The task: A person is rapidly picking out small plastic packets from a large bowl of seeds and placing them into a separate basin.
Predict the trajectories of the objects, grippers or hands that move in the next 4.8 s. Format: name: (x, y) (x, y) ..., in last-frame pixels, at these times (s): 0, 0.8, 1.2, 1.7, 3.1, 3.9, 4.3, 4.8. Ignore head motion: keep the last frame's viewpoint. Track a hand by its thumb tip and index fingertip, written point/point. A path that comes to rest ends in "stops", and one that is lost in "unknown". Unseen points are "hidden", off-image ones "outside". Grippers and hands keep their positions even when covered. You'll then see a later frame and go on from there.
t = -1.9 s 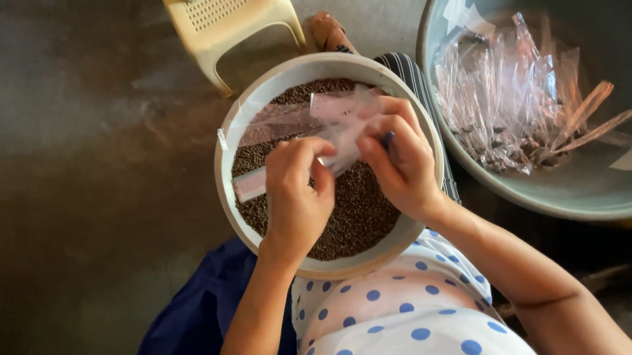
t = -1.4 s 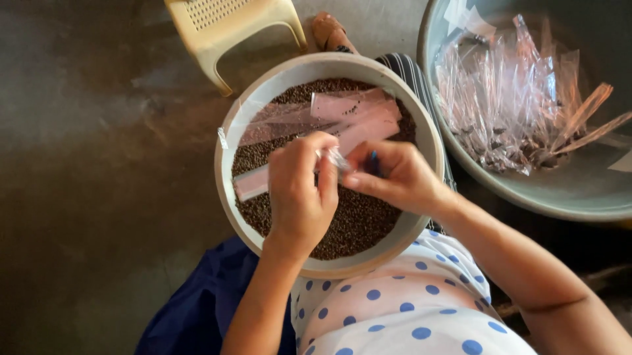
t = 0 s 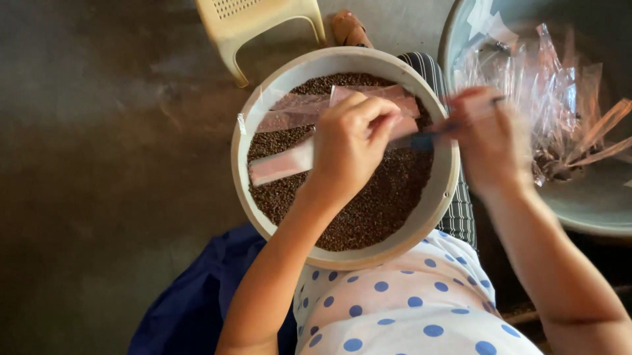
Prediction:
small blue plastic scoop: (444, 131) (389, 129) hidden hidden hidden (364, 149) (367, 152) (354, 148)
clear plastic packet: (395, 123) (349, 201) (316, 170) (370, 128) (350, 115) hidden hidden hidden
clear plastic packet: hidden hidden hidden hidden hidden (347, 126) (364, 123) (323, 141)
left hand: (395, 118)/(396, 114) (371, 210)/(353, 190) (335, 156)/(313, 134) (340, 137)/(342, 133) (276, 82)/(271, 78) (330, 120)/(335, 95) (356, 129)/(352, 114) (336, 112)/(327, 93)
right hand: (463, 103)/(451, 102) (386, 119)/(377, 136) (377, 187)/(351, 166) (465, 105)/(445, 119) (414, 162)/(412, 158) (366, 139)/(354, 110) (369, 145)/(353, 117) (350, 173)/(346, 157)

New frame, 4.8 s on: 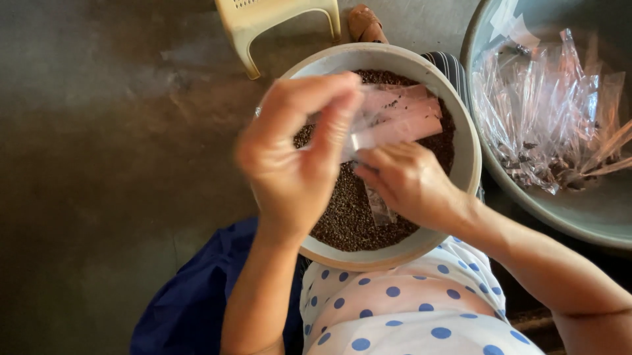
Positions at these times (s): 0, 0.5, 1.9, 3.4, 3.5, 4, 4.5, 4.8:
small blue plastic scoop: (370, 144) (360, 141) hidden hidden (553, 129) (447, 127) (413, 135) (393, 140)
clear plastic packet: (346, 133) (359, 185) (377, 137) (413, 86) (510, 81) hidden hidden hidden
clear plastic packet: (377, 200) (377, 200) (377, 200) (377, 200) (377, 200) (380, 153) (376, 205) (348, 192)
left hand: (360, 104)/(353, 85) (376, 203)/(341, 189) (346, 119)/(353, 122) (344, 69)/(343, 72) (343, 70)/(334, 81) (384, 90)/(379, 54) (390, 212)/(331, 177) (382, 203)/(357, 194)
right hand: (365, 169)/(362, 153) (359, 167)/(352, 166) (442, 176)/(442, 162) (472, 150)/(463, 144) (531, 128)/(531, 127) (465, 108)/(448, 110) (369, 166)/(364, 167) (390, 128)/(387, 146)

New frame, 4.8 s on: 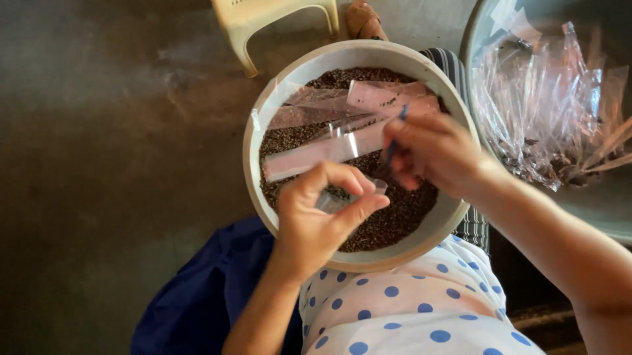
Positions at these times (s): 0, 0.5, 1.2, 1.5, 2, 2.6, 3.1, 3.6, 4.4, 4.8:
small blue plastic scoop: (395, 140) (400, 171) (409, 223) (401, 128) (427, 166) (565, 128) (422, 144) (370, 149) (395, 202) (414, 242)
clear plastic packet: (351, 195) (357, 141) (363, 142) (375, 128) (384, 198) (546, 73) hidden hidden hidden hidden
clear plastic packet: hidden hidden hidden hidden hidden hidden (417, 122) (348, 187) (412, 161) (382, 142)
left hand: (385, 205)/(359, 197) (404, 144)/(363, 115) (361, 132)/(362, 111) (374, 150)/(390, 148) (391, 159)/(383, 157) (416, 103)/(422, 103) (413, 128)/(417, 116) (376, 208)/(317, 182) (418, 176)/(416, 163) (377, 138)/(382, 127)
right hand: (392, 128)/(389, 146) (383, 176)/(381, 158) (413, 211)/(382, 204) (389, 126)/(391, 129) (400, 165)/(399, 180) (538, 125)/(540, 121) (434, 137)/(428, 116) (368, 171)/(362, 173) (461, 127)/(449, 124) (401, 218)/(384, 217)

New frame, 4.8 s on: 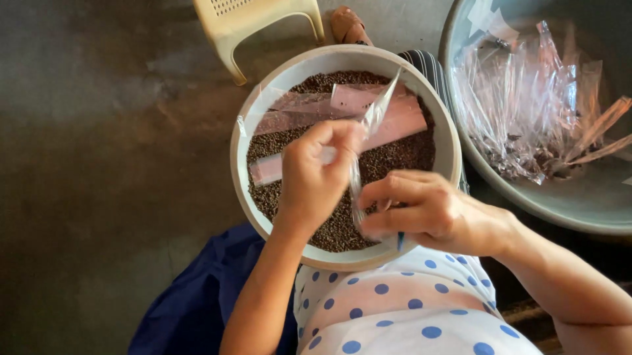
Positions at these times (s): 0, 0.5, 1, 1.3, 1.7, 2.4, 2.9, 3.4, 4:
small blue plastic scoop: (400, 240) (413, 132) (425, 142) (437, 181) hidden hidden (416, 141) (392, 138) (424, 132)
clear plastic packet: (363, 143) (379, 150) (379, 149) (363, 119) (529, 98) hidden hidden hidden hidden
clear plastic packet: hidden hidden hidden hidden hidden (314, 180) (372, 188) (350, 175) (384, 185)
left hand: (358, 139)/(363, 128) (371, 138)/(380, 139) (388, 161)/(384, 155) (310, 72)/(307, 62) (410, 135)/(414, 128) (342, 191)/(278, 171) (400, 195)/(369, 166) (373, 171)/(354, 162) (401, 194)/(380, 177)
right hand: (386, 217)/(369, 216) (386, 135)/(394, 140) (392, 143)/(390, 138) (417, 165)/(411, 166) (548, 107)/(536, 105) (347, 192)/(341, 195) (409, 143)/(409, 153) (391, 149)/(390, 151) (428, 117)/(421, 128)

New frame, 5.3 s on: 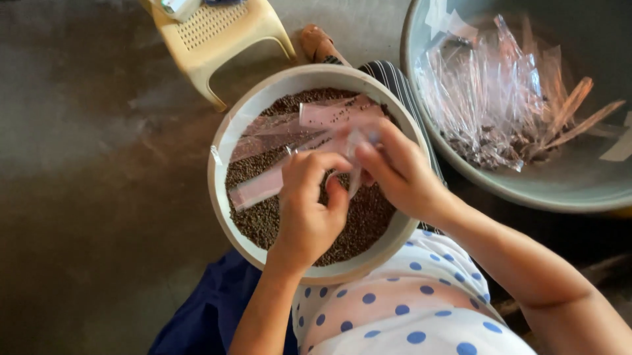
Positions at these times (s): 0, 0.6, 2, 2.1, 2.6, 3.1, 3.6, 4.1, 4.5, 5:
small blue plastic scoop: hidden hidden (325, 179) (325, 183) (370, 161) (368, 189) (365, 216) (363, 241) (407, 187) (393, 185)
clear plastic packet: (355, 158) (356, 202) hidden hidden hidden hidden hidden hidden hidden hidden
clear plastic packet: hidden hidden (256, 237) (251, 228) (342, 209) (347, 179) (380, 136) (323, 165) (344, 187) (354, 155)
left hand: (329, 175)/(347, 167) (359, 191)/(352, 183) (297, 229)/(215, 215) (284, 241)/(181, 226) (366, 204)/(332, 179) (315, 171)/(327, 182) (327, 153)/(334, 163) (312, 145)/(317, 131) (326, 156)/(336, 166) (341, 180)/(346, 169)
right hand: (359, 150)/(350, 136) (365, 192)/(367, 202) (324, 190)/(322, 192) (330, 199)/(324, 198) (376, 147)/(374, 160) (426, 82)/(428, 81) (456, 102)/(451, 115) (349, 224)/(330, 232) (356, 192)/(358, 186) (363, 157)/(356, 133)

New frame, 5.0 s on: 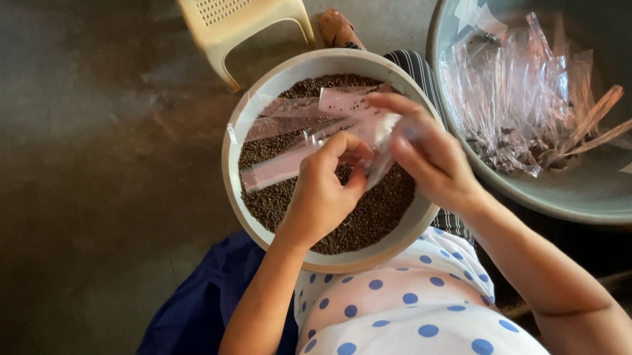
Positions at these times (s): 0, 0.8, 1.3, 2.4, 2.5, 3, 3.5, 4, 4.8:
small blue plastic scoop: (421, 179) (400, 176) (413, 190) hidden hidden (395, 149) (403, 133) (410, 121) (407, 147)
clear plastic packet: (380, 146) (366, 181) (325, 128) hidden hidden hidden hidden hidden hidden
clear plastic packet: hidden hidden hidden (309, 188) (293, 185) (371, 194) (395, 126) (382, 134) (374, 154)
left hand: (363, 171)/(370, 160) (362, 156)/(355, 156) (281, 91)/(288, 100) (329, 212)/(266, 189) (302, 195)/(221, 176) (386, 191)/(363, 165) (360, 157)/(372, 162) (357, 163)/(374, 154) (380, 171)/(374, 159)
right hand: (390, 148)/(385, 122) (382, 184)/(378, 188) (385, 183)/(381, 178) (342, 171)/(334, 170) (344, 184)/(345, 190) (406, 137)/(401, 148) (450, 85)/(453, 86) (391, 135)/(380, 117) (375, 157)/(381, 147)

